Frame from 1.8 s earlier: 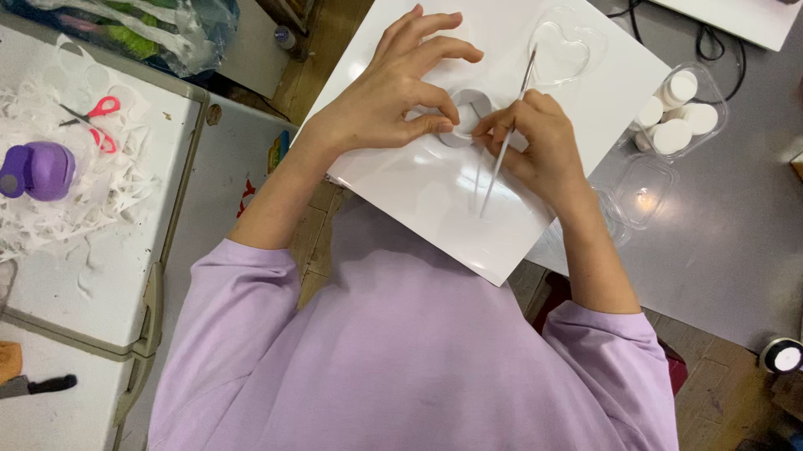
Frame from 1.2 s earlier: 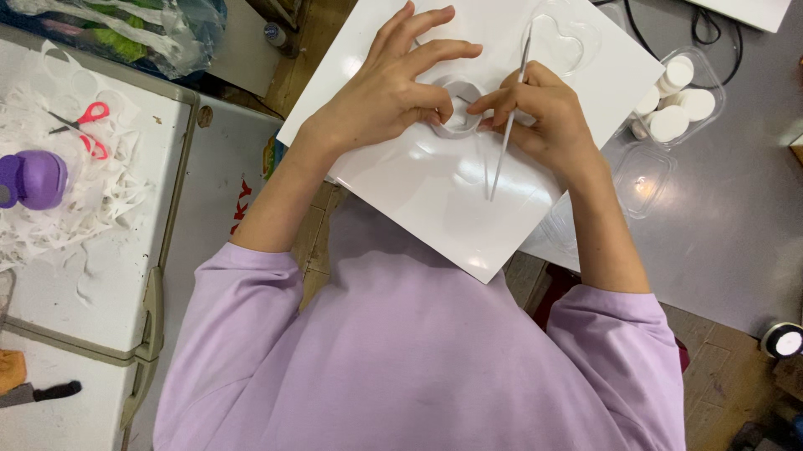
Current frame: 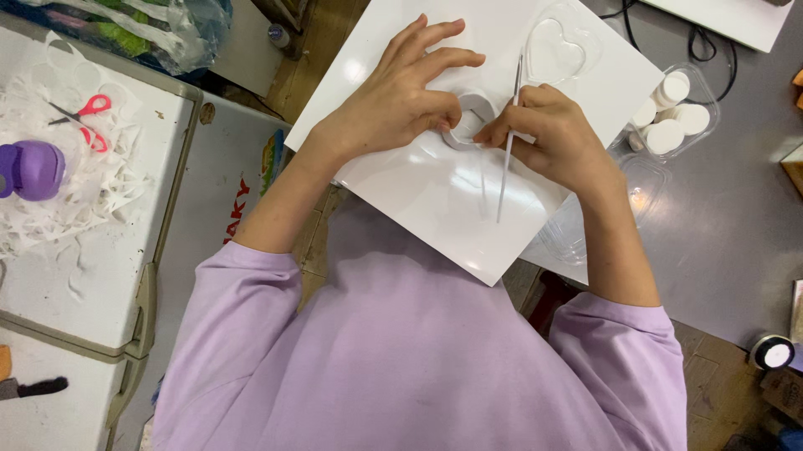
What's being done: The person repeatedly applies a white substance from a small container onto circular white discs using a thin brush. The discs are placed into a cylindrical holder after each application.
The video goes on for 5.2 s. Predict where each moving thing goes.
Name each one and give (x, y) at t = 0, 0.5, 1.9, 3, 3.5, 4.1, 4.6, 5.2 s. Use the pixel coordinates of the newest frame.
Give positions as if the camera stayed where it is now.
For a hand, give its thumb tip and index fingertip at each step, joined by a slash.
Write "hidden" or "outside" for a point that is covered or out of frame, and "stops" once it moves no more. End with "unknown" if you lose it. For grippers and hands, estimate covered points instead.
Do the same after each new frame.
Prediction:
thin white paintbrush: (509, 138) (513, 132) (563, 162) (539, 157) (534, 152) (530, 149) (519, 142) (521, 136)
cylindrical white paper flower: (470, 119) (472, 120) (474, 122) (479, 102) stops
white paper disc: hidden hidden (499, 127) (477, 135) stops
left hand: (451, 127)/(439, 123) (450, 127)/(443, 124) (492, 171)/(482, 95) (461, 128)/(446, 135) (458, 126)/(443, 135) (457, 125)/(440, 126) (480, 143)/(468, 131) (472, 132)/(462, 122)
right hand: (499, 144)/(492, 140) (488, 141)/(506, 139) (516, 123)/(518, 124) (498, 125)/(515, 129) (495, 122)/(517, 129) (492, 126)/(523, 134) (489, 132)/(505, 135) (495, 132)/(511, 138)

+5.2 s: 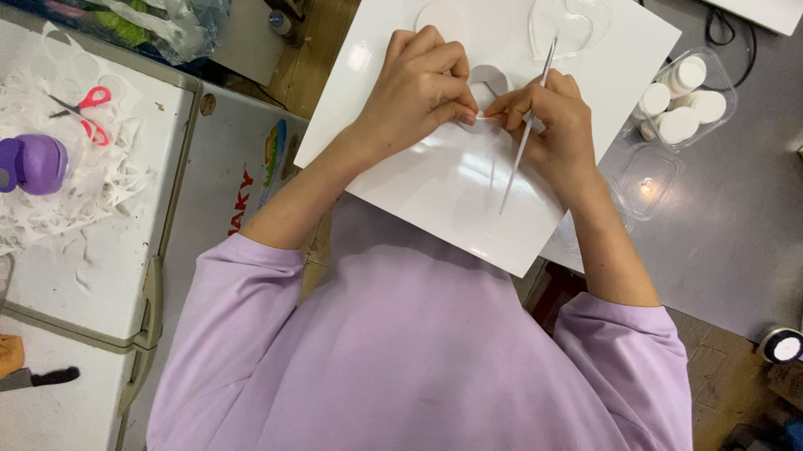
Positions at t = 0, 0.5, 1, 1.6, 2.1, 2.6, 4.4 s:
thin white paintbrush: (528, 127) (540, 126) (644, 48) (582, 172) (579, 165) (554, 155) (596, 149)
left hand: (478, 123)/(467, 112) (469, 103)/(462, 104) (477, 119)/(464, 115) (480, 120)/(465, 114) (485, 134)/(469, 111) (483, 125)/(478, 95) unknown
right hand: (501, 123)/(517, 129) (500, 120)/(512, 122) outside/(597, 29) (546, 137)/(538, 130) (542, 133)/(534, 126) (501, 124)/(504, 126) (582, 121)/(556, 99)

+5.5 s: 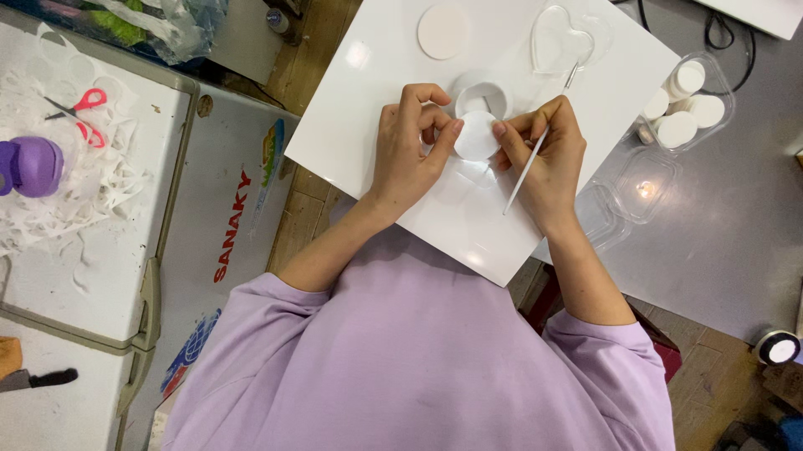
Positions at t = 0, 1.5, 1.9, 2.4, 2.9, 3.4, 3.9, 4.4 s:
thin white paintbrush: (541, 139) (536, 133) (523, 125) (658, 74) (658, 105) (578, 186) (559, 180) (564, 173)
left hand: (461, 122)/(445, 103) (484, 134)/(467, 129) (475, 128)/(460, 122) (473, 129)/(460, 123) (475, 134)/(463, 127) stops
right hand: (500, 120)/(535, 130) (487, 130)/(518, 134) (495, 132)/(516, 143) (625, 35)/(603, 21) (609, 73)/(606, 82) (549, 151)/(566, 164) (528, 147)/(546, 159) (522, 141)/(541, 153)

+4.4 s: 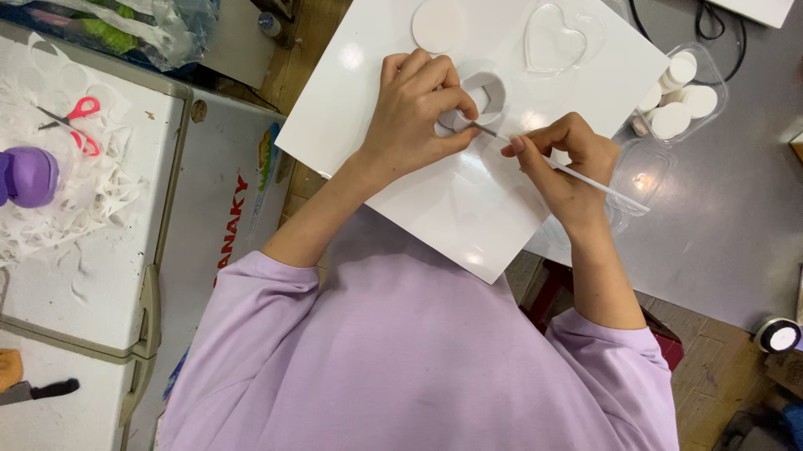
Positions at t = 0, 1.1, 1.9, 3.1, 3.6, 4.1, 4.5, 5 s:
thin white paintbrush: (560, 167) (600, 141) (603, 142) (532, 123) (532, 120) (534, 116) (532, 110) (534, 107)
cylindrical white paper flower: (481, 98) (472, 97) (475, 93) stops
white paper disc: hidden hidden (541, 120) (468, 120) stops
left hand: (473, 129)/(463, 122) (464, 51)/outside (461, 131)/(457, 116) (456, 105)/(442, 120) (455, 105)/(442, 120) (458, 102)/(442, 120) (456, 101)/(440, 119) (465, 110)/(456, 106)
right hand: (517, 136)/(536, 147) (593, 113)/(568, 102) (555, 119)/(565, 102) (492, 107)/(526, 118) (494, 100)/(526, 115) (494, 102)/(528, 114) (491, 103)/(527, 111) (482, 111)/(510, 109)

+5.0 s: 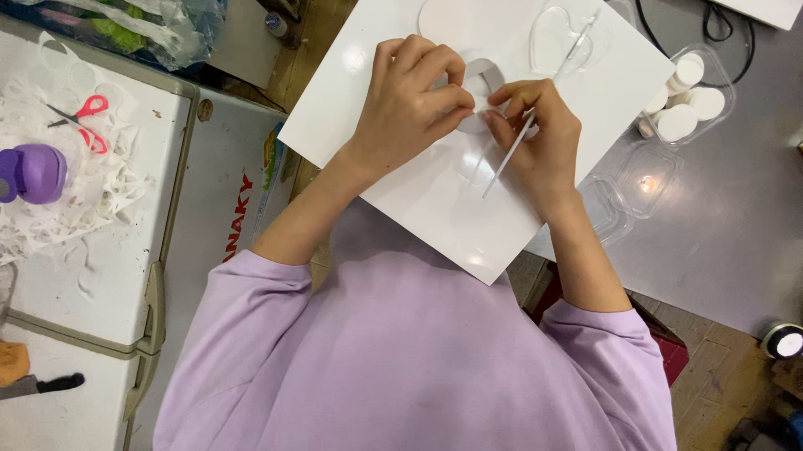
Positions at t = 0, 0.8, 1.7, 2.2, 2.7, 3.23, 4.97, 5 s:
thin white paintbrush: (538, 108) (530, 92) (622, 137) (573, 165) (565, 139) (570, 129) (608, 135) (609, 133)
left hand: (470, 111)/(460, 107) (466, 112)/(459, 100) (467, 116)/(456, 112) (463, 115)/(456, 110) (469, 119)/(458, 110) (471, 116)/(461, 111) (444, 51)/outside (443, 50)/outside
right hand: (486, 112)/(514, 110) (487, 106)/(499, 99) (570, 93)/(560, 99) (531, 136)/(525, 133) (507, 121)/(503, 115) (521, 111)/(503, 118) (595, 106)/(575, 97) (598, 107)/(578, 94)

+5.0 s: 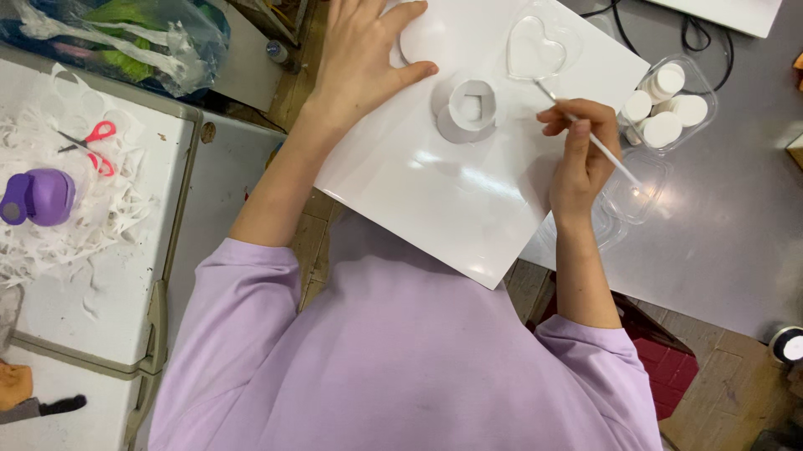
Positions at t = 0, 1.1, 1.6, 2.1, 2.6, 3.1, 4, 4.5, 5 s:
thin white paintbrush: (595, 140) (597, 156) (588, 157) (589, 158) (577, 150) (535, 147) (531, 141) (528, 136) (512, 138)
white paper disc: hidden (543, 132) (537, 134) (522, 142) (500, 132) (467, 134) stops
left hand: (432, 68)/(422, 1) (509, 119)/(489, 108) (481, 105)/(472, 117) (437, 105)/(444, 93) (451, 110)/(447, 105) (453, 121)/(438, 131) (450, 125)/(436, 134) (459, 132)/(453, 122) (469, 130)/(456, 121)
right hand: (582, 116)/(563, 105) (562, 123)/(572, 116) (555, 125)/(563, 117) (545, 128)/(558, 130) (528, 122)/(549, 127) (490, 120)/(528, 131) (488, 117)/(527, 129) (482, 120)/(520, 127) (487, 127)/(506, 137)

